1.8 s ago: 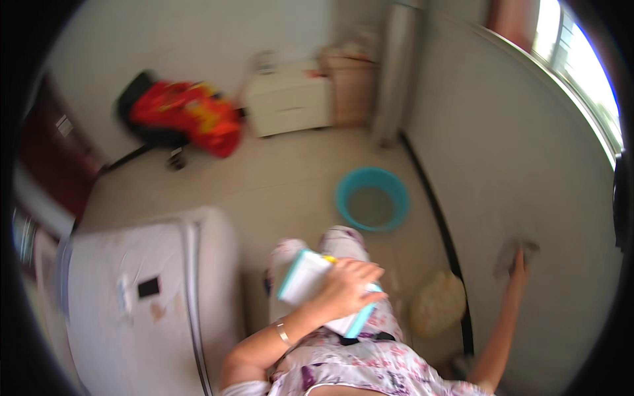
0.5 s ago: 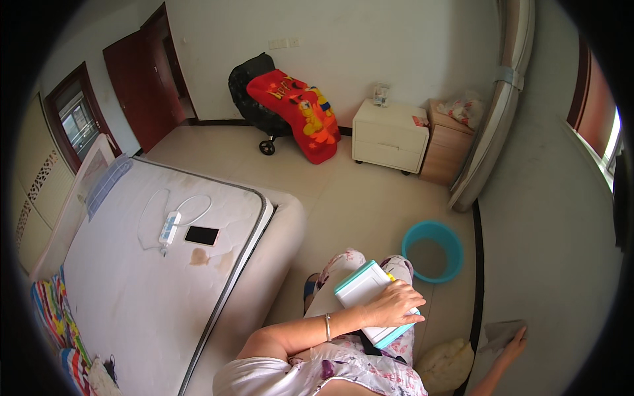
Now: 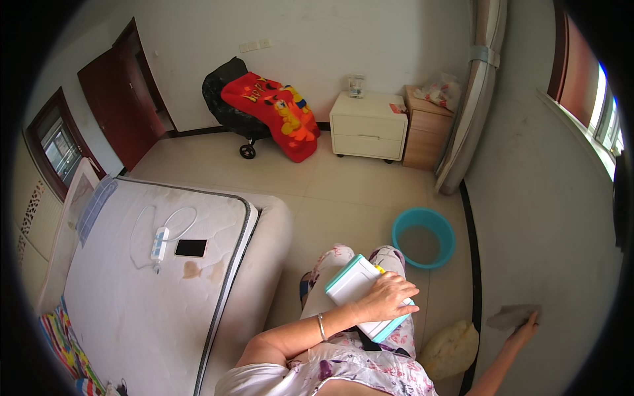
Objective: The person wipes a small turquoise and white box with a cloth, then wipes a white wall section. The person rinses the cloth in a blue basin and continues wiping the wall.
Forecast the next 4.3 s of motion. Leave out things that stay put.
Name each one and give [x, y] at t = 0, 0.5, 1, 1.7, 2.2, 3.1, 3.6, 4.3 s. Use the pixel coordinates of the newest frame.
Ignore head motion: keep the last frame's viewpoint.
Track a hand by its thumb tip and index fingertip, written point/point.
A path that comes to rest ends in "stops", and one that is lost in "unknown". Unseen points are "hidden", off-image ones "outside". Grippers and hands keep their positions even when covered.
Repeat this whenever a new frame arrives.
turquoise and white toy safe box: [369, 297] [367, 298] [374, 298] [369, 297] [371, 300] [387, 301] stops
gray cleaning cloth: [512, 317] [511, 313] [536, 311] [581, 315] [579, 300] [588, 313] [580, 318] [584, 321]
left hand: [417, 309]/[415, 291] [414, 310]/[415, 291] [410, 311]/[412, 293] [411, 312]/[414, 296] [412, 314]/[415, 297] [406, 315]/[405, 297] stops
right hand: [538, 311]/[533, 311] [536, 310]/[533, 309] [554, 316]/[550, 313] [586, 305]/[589, 310] [586, 297]/[589, 301] [578, 316]/[582, 316] [577, 320]/[581, 318] [583, 324]/[588, 321]

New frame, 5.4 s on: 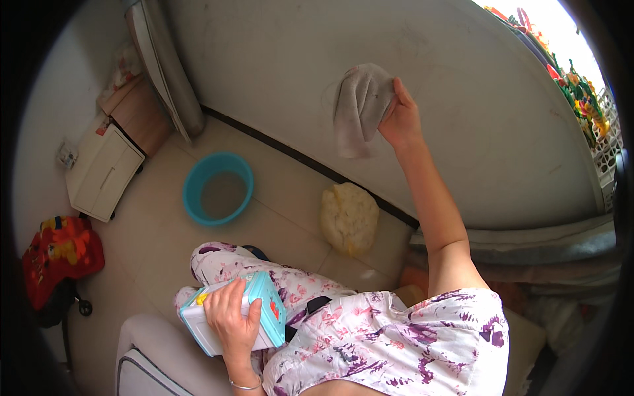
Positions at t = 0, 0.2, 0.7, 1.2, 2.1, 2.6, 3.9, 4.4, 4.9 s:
turquoise and white toy safe box: [233, 314] [233, 314] [231, 317] [224, 325] [238, 318] [238, 318] [238, 312] [244, 312] [252, 299]
gray cleaning cloth: [362, 107] [353, 108] [346, 124] [317, 161] [268, 188] [267, 189] [236, 235] [232, 248] [241, 237]
left hand: [262, 299]/[241, 283] [262, 299]/[241, 283] [263, 300]/[242, 283] [242, 312]/[226, 296] [202, 329]/[188, 318] [186, 338]/[187, 318] [199, 326]/[199, 306] [198, 328]/[203, 308] [203, 319]/[208, 308]
right hand: [397, 79]/[375, 73] [398, 82]/[374, 75] [382, 93]/[361, 90] [341, 123]/[317, 130] [285, 146]/[268, 155] [281, 159]/[263, 168] [242, 202]/[231, 207] [235, 226]/[228, 234] [246, 221]/[241, 227]

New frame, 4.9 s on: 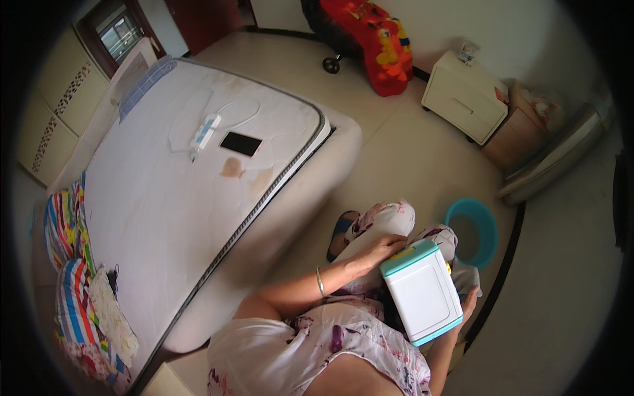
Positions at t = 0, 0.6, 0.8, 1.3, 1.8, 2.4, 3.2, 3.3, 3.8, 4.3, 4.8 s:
turquoise and white toy safe box: [422, 293] [418, 298] [419, 299] [415, 288] [415, 290] [402, 285] [403, 282] [403, 281] [391, 280] [424, 257] [453, 189]
gray cleaning cloth: [467, 282] [468, 280] [468, 284] [453, 276] [496, 295] [474, 293] [478, 248] [475, 248] stops
left hand: [406, 242]/[409, 244] [408, 264]/[412, 265] [409, 272]/[411, 262] [408, 286]/[403, 232] [396, 297]/[402, 231] [377, 272]/[389, 224] [379, 265]/[388, 226] [376, 265]/[386, 226] [363, 228]/[375, 227] [383, 231]/[393, 220] [417, 154]/[434, 163]
right hand: [478, 287]/[468, 278] [477, 289]/[466, 276] [478, 289]/[464, 274] [478, 279]/[467, 271] [528, 309]/[525, 286] [504, 298]/[505, 288] [499, 248]/[501, 248] [488, 248]/[490, 246] [447, 306]/[445, 289] [480, 262]/[454, 245] [488, 211]/[467, 201]

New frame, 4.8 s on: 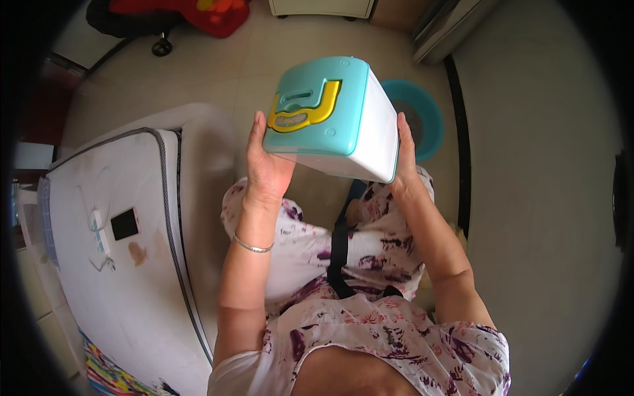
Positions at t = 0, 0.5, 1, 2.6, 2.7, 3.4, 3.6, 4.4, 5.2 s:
turquoise and white toy safe box: [334, 119] [329, 176] [326, 180] outside outside outside outside outside outside
left hand: [251, 118]/[285, 105] [258, 140]/[283, 130] [267, 147]/[281, 140] outside outside outside outside outside [318, 9]/[318, 22]
right hand: [401, 115]/[366, 114] [385, 120]/[357, 131] [375, 135]/[350, 151] outside outside outside outside outside [404, 175]/[395, 189]

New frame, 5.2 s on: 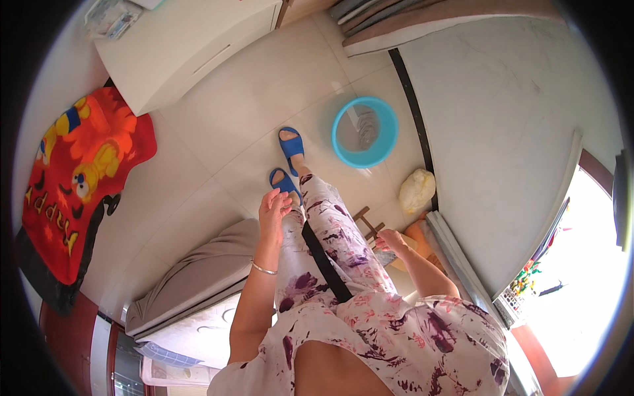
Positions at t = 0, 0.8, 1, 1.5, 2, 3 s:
small wooden folding stool: [369, 230] [369, 230] [369, 230] [346, 246] [343, 246] [342, 235]
left hand: [278, 192]/[279, 188] [280, 220]/[281, 213] [283, 220]/[284, 212] [285, 204]/[288, 197] [295, 199]/[300, 193] [298, 213]/[303, 224]
right hand: [378, 232]/[376, 237] [353, 209]/[351, 211] [357, 207]/[357, 211] [353, 258]/[352, 248] [349, 274]/[345, 266] [321, 227]/[320, 224]

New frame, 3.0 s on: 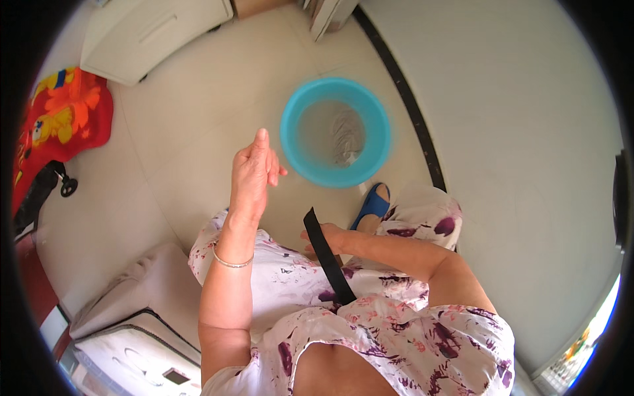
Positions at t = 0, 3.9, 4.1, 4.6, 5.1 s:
gray cleaning cloth: [346, 136] [346, 136] [346, 136] [346, 136] [325, 138]
small wooden folding stool: [335, 261] hidden hidden [323, 249] [323, 249]

